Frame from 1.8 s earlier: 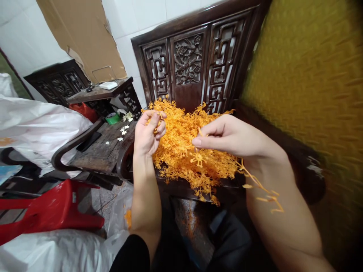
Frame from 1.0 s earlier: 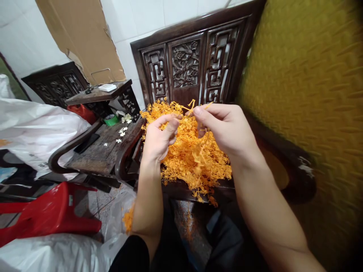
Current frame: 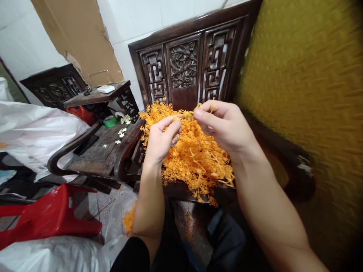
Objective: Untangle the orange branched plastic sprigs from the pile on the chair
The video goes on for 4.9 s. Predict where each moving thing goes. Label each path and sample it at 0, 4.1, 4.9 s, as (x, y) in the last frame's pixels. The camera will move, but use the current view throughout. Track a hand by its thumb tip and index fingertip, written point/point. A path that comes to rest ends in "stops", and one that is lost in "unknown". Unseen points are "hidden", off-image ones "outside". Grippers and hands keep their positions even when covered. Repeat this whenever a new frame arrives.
orange branched plastic sprig: hidden (211, 97) (178, 121)
left hand: (182, 119)/(183, 126) (191, 121)/(180, 108) (181, 119)/(167, 108)
right hand: (192, 112)/(200, 121) (197, 112)/(195, 113) (186, 129)/(183, 109)

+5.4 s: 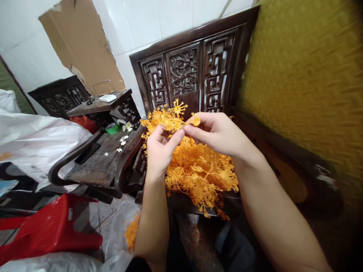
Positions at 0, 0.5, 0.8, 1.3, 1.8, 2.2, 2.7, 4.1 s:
orange branched plastic sprig: (184, 123) (190, 128) (196, 131) (227, 133) (200, 127) (215, 138) (222, 141) (204, 129)
left hand: (185, 129)/(176, 128) (180, 128)/(176, 127) (187, 136)/(180, 131) (161, 132)/(157, 124) (192, 131)/(187, 143) (165, 135)/(169, 132) (149, 122)/(149, 134) (185, 127)/(179, 124)
right hand: (180, 133)/(186, 134) (182, 134)/(195, 140) (189, 134)/(199, 139) (213, 112)/(222, 117) (187, 120)/(201, 130) (203, 120)/(210, 128) (198, 125)/(206, 131) (188, 127)/(196, 135)

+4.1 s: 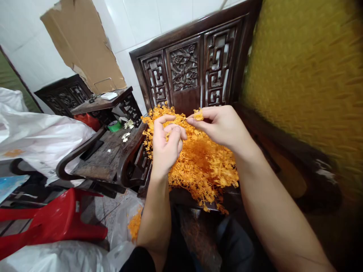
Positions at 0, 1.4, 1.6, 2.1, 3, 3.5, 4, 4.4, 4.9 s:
orange branched plastic sprig: (201, 125) (227, 123) (223, 124) (197, 123) (192, 129) (192, 121) (214, 127) (197, 132) (191, 132)
handful of orange plastic florets: hidden hidden hidden hidden hidden hidden (164, 144) (181, 141) (165, 136)
left hand: (182, 123)/(177, 120) (194, 131)/(187, 147) (182, 126)/(174, 139) (203, 135)/(195, 132) (189, 128)/(186, 125) (187, 131)/(186, 136) (165, 121)/(166, 138) (199, 136)/(193, 136) (178, 126)/(173, 131)
right hand: (185, 123)/(193, 130) (223, 92)/(225, 99) (221, 90)/(221, 98) (201, 116)/(191, 100) (182, 123)/(186, 127) (184, 121)/(188, 125) (212, 95)/(217, 107) (188, 109)/(195, 117) (177, 147)/(187, 136)

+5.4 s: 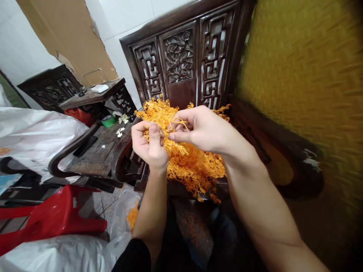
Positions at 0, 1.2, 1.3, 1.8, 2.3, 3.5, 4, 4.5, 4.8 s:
orange branched plastic sprig: (176, 132) (186, 107) (186, 107) (188, 103) (182, 108) (183, 108) (192, 112) (219, 94) (198, 109)
handful of orange plastic florets: (147, 135) hidden hidden hidden hidden hidden hidden (159, 134) (151, 125)
left hand: (148, 121)/(148, 130) (181, 122)/(180, 132) (183, 126)/(182, 139) (161, 116)/(165, 116) (175, 121)/(175, 125) (160, 117)/(164, 112) (171, 115)/(168, 119) (168, 120)/(170, 132) (167, 119)/(158, 119)
right hand: (171, 137)/(173, 135) (173, 112)/(180, 110) (179, 108)/(184, 107) (176, 111)/(184, 106) (166, 117)/(167, 121) (171, 115)/(173, 118) (171, 115)/(177, 117) (198, 92)/(199, 97) (181, 119)/(187, 122)

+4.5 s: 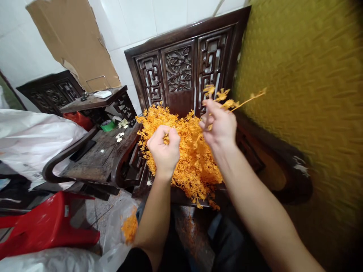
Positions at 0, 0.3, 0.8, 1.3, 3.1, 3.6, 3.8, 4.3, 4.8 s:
orange branched plastic sprig: (218, 106) (200, 118) (195, 123) (236, 116) hidden hidden (191, 125) (222, 96) (211, 94)
handful of orange plastic florets: (166, 140) (159, 132) (161, 133) (147, 137) (94, 177) (122, 239) (122, 239) hidden hidden
left hand: (172, 127)/(174, 139) (171, 126)/(162, 125) (174, 121)/(173, 132) (148, 121)/(151, 126) (113, 157)/(110, 161) (111, 192)/(107, 192) (130, 167)/(127, 156) (209, 116)/(205, 119) (208, 122)/(201, 116)
right hand: (200, 103)/(200, 107) (184, 127)/(189, 129) (175, 131)/(184, 141) (201, 125)/(213, 141) unknown

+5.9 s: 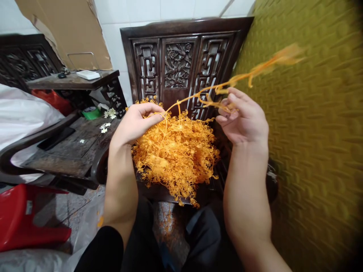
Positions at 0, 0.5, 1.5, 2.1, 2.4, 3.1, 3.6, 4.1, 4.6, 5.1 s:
orange branched plastic sprig: (199, 94) (178, 120) (186, 99) (221, 95) (219, 98) (209, 102) (206, 107) (242, 114) (226, 104) (215, 105)
left hand: (164, 116)/(166, 116) (172, 121)/(178, 119) (174, 120)/(174, 117) (187, 128)/(184, 131) (192, 140)/(186, 118) (192, 136)/(189, 136) (194, 140)/(187, 150) (194, 145)/(185, 156) (193, 129)/(171, 135) (197, 135)/(171, 145)
right hand: (226, 94)/(226, 90) (176, 129)/(175, 122) (196, 99)/(198, 108) (223, 86)/(222, 94) (220, 84)/(219, 94) (208, 88)/(209, 97) (211, 95)/(214, 103) (232, 100)/(243, 108) (221, 95)/(227, 97) (209, 97)/(218, 101)

